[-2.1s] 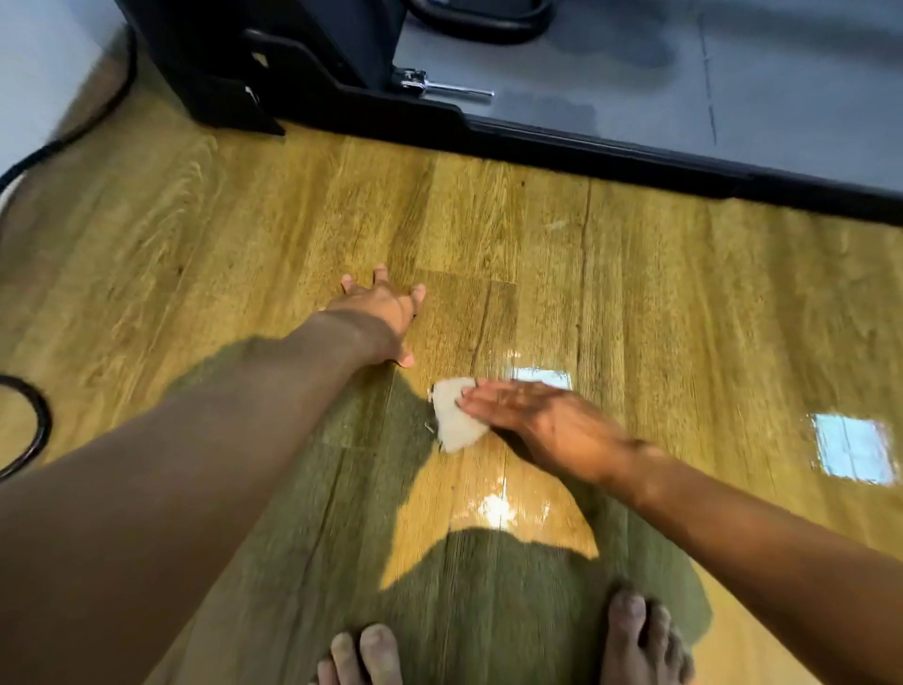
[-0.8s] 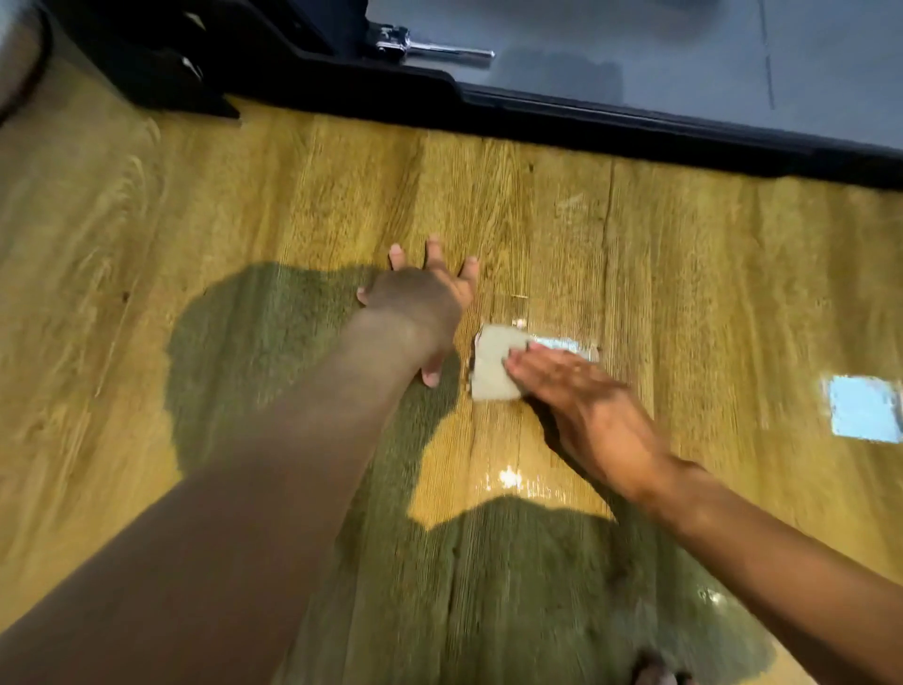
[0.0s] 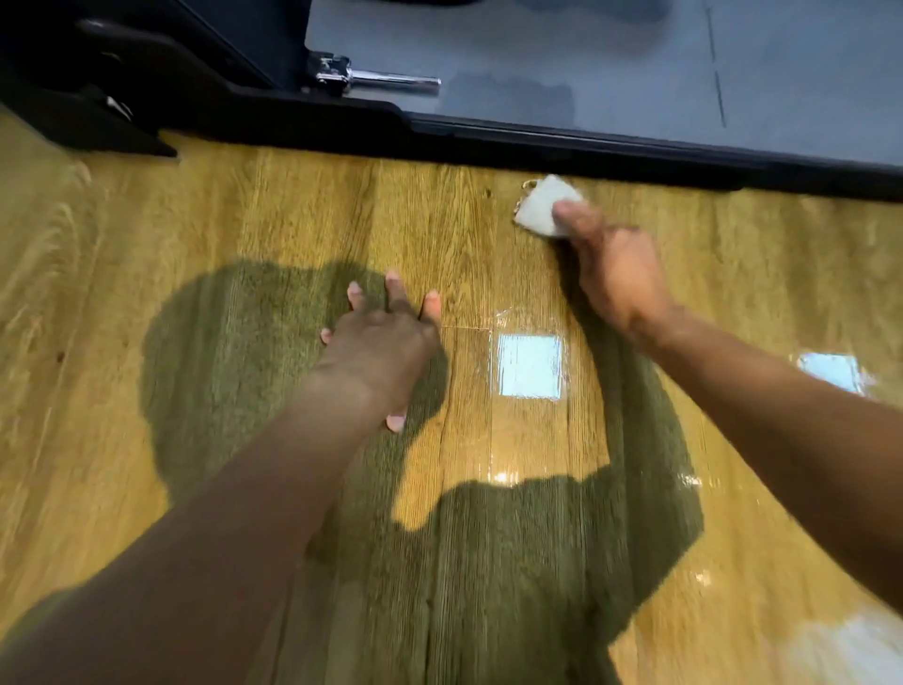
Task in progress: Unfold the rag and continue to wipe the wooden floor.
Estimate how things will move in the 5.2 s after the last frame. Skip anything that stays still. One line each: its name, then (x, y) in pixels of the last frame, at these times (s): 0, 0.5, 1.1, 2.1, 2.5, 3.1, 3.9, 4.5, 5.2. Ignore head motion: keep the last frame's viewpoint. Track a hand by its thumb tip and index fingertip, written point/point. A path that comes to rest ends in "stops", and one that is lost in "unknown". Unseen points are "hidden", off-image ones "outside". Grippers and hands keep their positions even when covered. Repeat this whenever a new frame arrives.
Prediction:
white rag: (547, 208) (518, 343) (516, 612) (545, 420) (587, 233) (561, 385) (590, 455) (624, 557) (633, 239)
left hand: (384, 414)/(431, 285) (386, 419)/(434, 286) (478, 449)/(482, 326) (456, 451)/(487, 323) (458, 450)/(484, 321) (456, 449)/(484, 320) (477, 449)/(484, 317) (563, 419)/(559, 293) (553, 420)/(550, 291)
right hand: (565, 234)/(552, 225) (557, 420)/(527, 379) (600, 622)/(531, 594) (616, 431)/(561, 405) (588, 288)/(575, 262) (624, 390)/(588, 359) (655, 535)/(616, 493) (688, 567)/(643, 539) (672, 254)/(652, 231)

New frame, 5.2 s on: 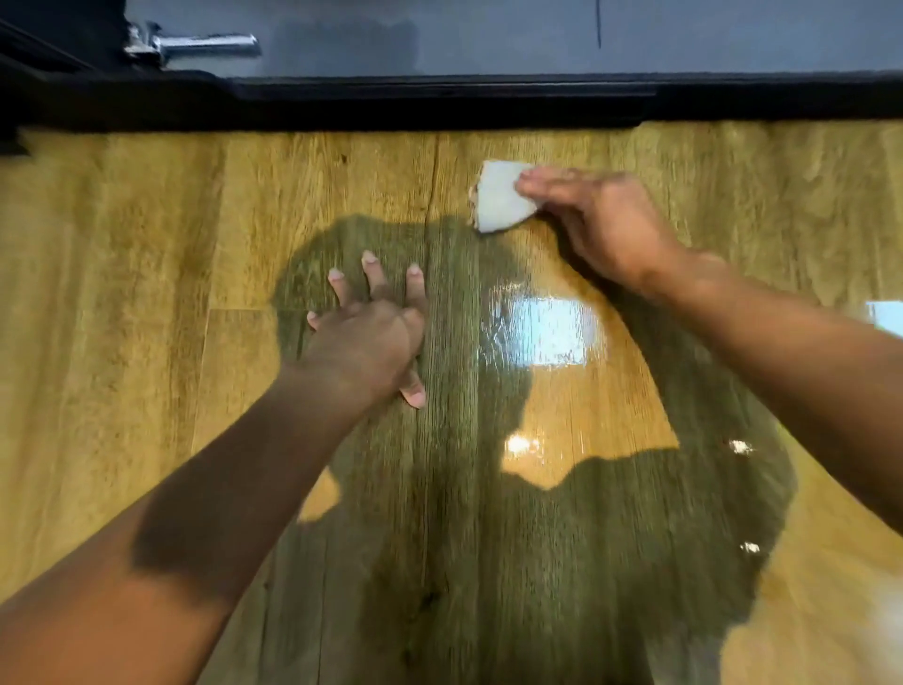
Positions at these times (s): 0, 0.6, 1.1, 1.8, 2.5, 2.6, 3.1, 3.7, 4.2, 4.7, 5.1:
white rag: (504, 195) (527, 201) (521, 305) (526, 595) (545, 312) (575, 186) (610, 154) (559, 399) (607, 605) (620, 445) (629, 185)
left hand: (418, 400)/(413, 262) (428, 394)/(410, 259) (422, 398)/(417, 260) (449, 393)/(470, 269) (480, 389)/(474, 258) (479, 387)/(470, 259) (477, 388)/(470, 260) (478, 390)/(473, 260) (484, 390)/(480, 260) (476, 389)/(474, 262) (473, 394)/(469, 263)
right hand: (549, 209)/(524, 184) (578, 242)/(546, 210) (575, 356)/(542, 313) (602, 607)/(544, 585) (624, 279)/(587, 236) (631, 211)/(594, 164) (647, 208)/(620, 181) (635, 384)/(582, 368) (691, 485)/(645, 446) (693, 436)/(637, 415) (654, 223)/(629, 212)

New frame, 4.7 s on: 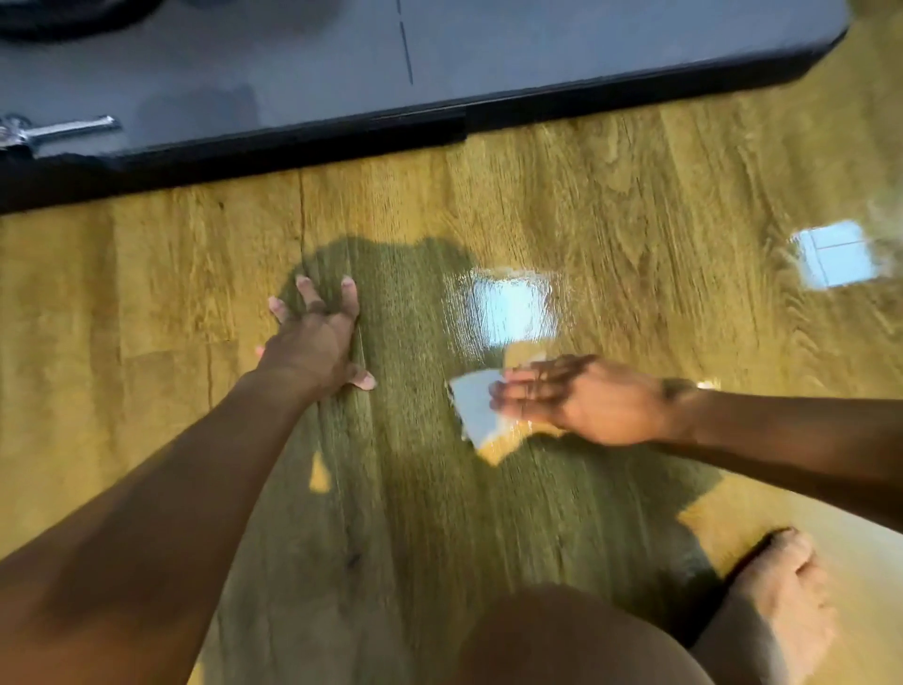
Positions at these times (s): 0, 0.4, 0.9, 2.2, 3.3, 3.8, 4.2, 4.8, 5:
white rag: (481, 405) (460, 192) (486, 151) (534, 510) (516, 239) (518, 181) (531, 319) (551, 370) (556, 393)
left hand: (370, 383)/(350, 276) (369, 387)/(347, 277) (368, 382)/(345, 276) (478, 348)/(469, 251) (465, 356)/(464, 255) (468, 360)/(460, 257) (468, 357)/(460, 254) (504, 394)/(477, 313) (498, 409)/(478, 324)
right hand: (532, 387)/(493, 379) (484, 221)/(470, 212) (533, 163)/(505, 143) (570, 458)/(532, 450) (550, 229)/(521, 220) (564, 171)/(536, 158) (588, 299)/(548, 289) (588, 364)/(558, 352) (610, 424)/(572, 403)

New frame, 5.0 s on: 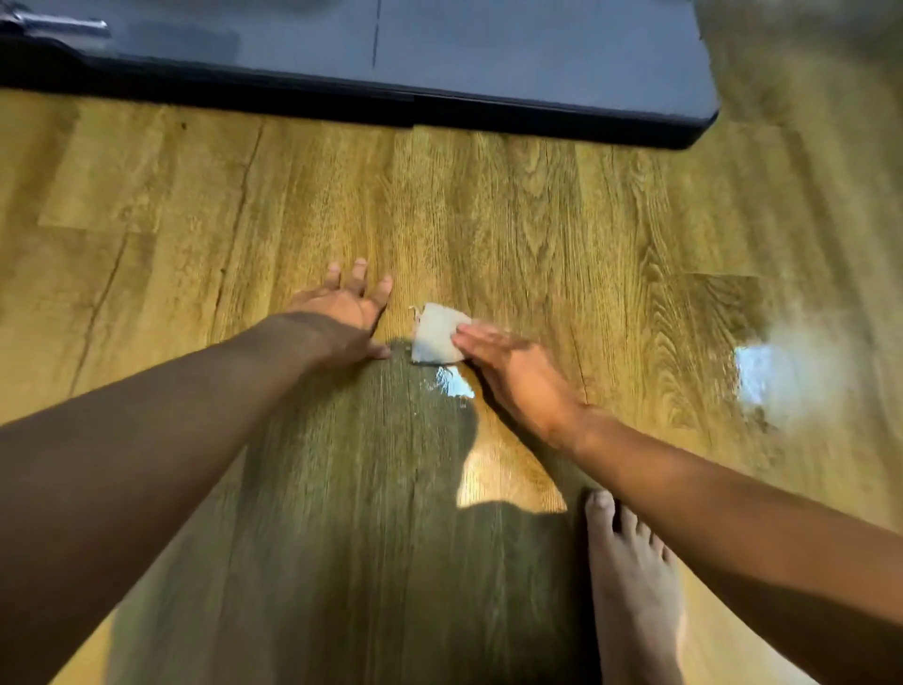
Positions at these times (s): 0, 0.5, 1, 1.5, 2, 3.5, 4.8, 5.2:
white rag: (440, 335) (442, 391) (459, 225) (484, 159) (499, 151) (528, 222) (528, 305) (537, 375)
left hand: (389, 347)/(387, 267) (384, 352)/(407, 246) (375, 337)/(407, 249) (372, 340)/(404, 250) (372, 342)/(406, 253) (462, 319)/(468, 221) stops
right hand: (483, 371)/(454, 348) (495, 400)/(462, 383) (486, 260)/(471, 242) (506, 174)/(493, 166) (528, 181)/(512, 164) (559, 229)/(542, 212) (578, 288)/(545, 271) (589, 377)/(554, 358)

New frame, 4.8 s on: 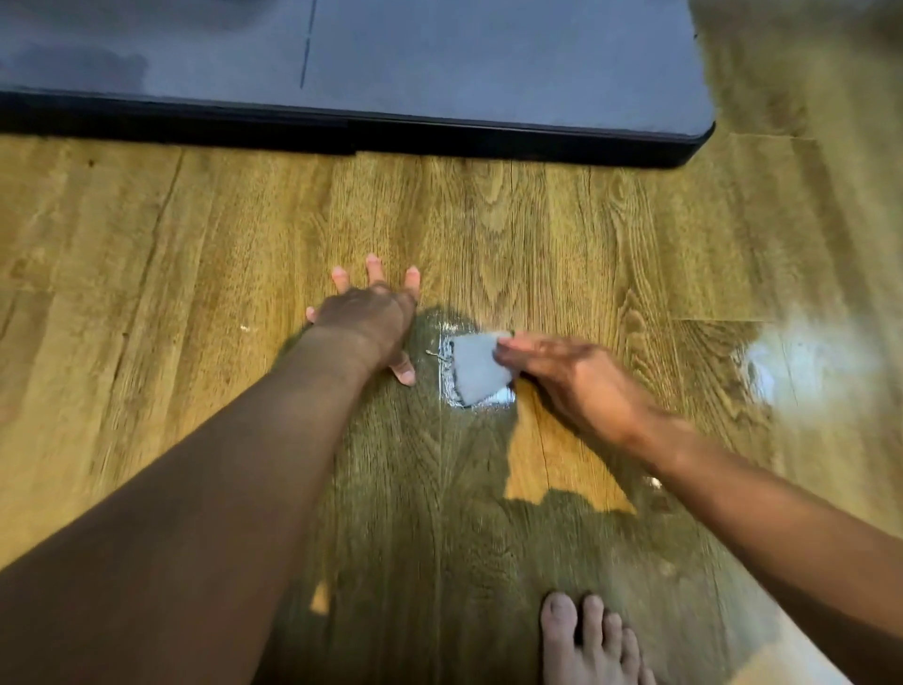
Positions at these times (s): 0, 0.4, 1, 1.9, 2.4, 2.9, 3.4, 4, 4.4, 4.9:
white rag: (480, 367) (489, 453) (526, 421) (533, 318) (527, 396) (539, 452) (562, 313) (581, 323) (576, 406) (598, 492)
left hand: (402, 380)/(412, 262) (404, 380)/(413, 265) (428, 366)/(436, 248) (437, 354)/(450, 245) (443, 356)/(475, 260) (471, 361)/(481, 253) (497, 369)/(517, 247) (494, 367)/(516, 248) (493, 372)/(510, 258) (494, 364)/(515, 266)
right hand: (538, 348)/(499, 327) (552, 454)/(508, 434) (569, 361)/(534, 354) (581, 343)/(550, 317) (583, 424)/(551, 393) (610, 479)/(559, 447) (609, 324)/(585, 300) (635, 325)/(606, 301) (636, 442)/(595, 407) (654, 502)/(618, 480)

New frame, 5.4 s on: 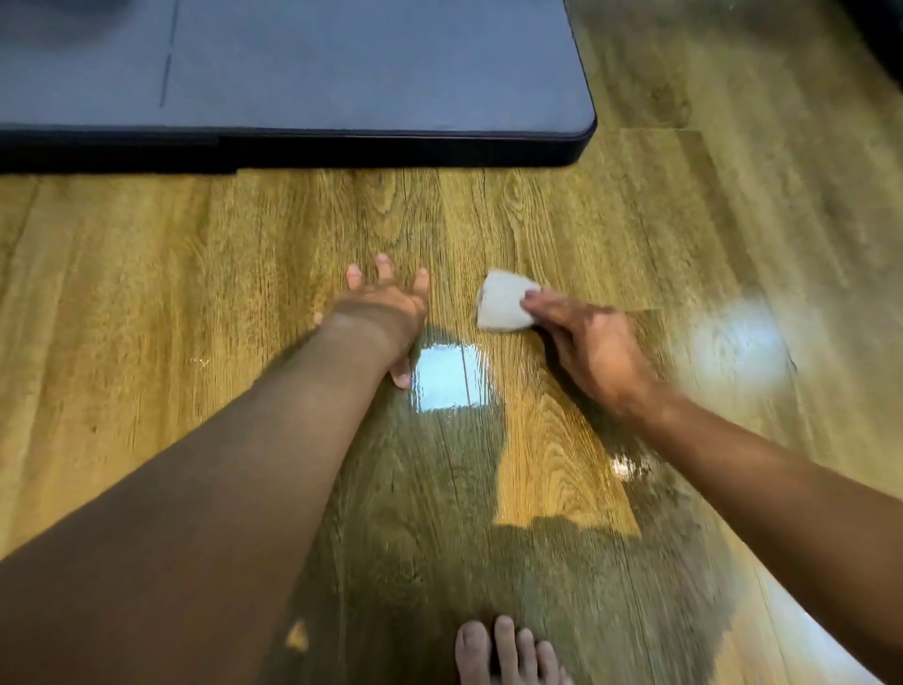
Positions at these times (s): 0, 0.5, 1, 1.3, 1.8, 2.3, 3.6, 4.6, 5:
white rag: (506, 301) (525, 219) (545, 326) (553, 357) (565, 405) (563, 182) (583, 445) (576, 316) (585, 249)
left hand: (387, 377)/(422, 262) (389, 373)/(423, 269) (393, 382)/(422, 267) (398, 381)/(425, 270) (415, 410)/(431, 277) (414, 404)/(425, 273) (411, 411)/(421, 291) (414, 411)/(432, 279) (416, 406)/(440, 273)
right hand: (551, 320)/(526, 300) (554, 241)/(541, 226) (586, 371)/(562, 349) (606, 369)/(568, 345) (620, 400)/(588, 370) (605, 192)/(589, 178) (605, 487)/(597, 458) (584, 373)/(572, 330) (604, 270)/(593, 250)

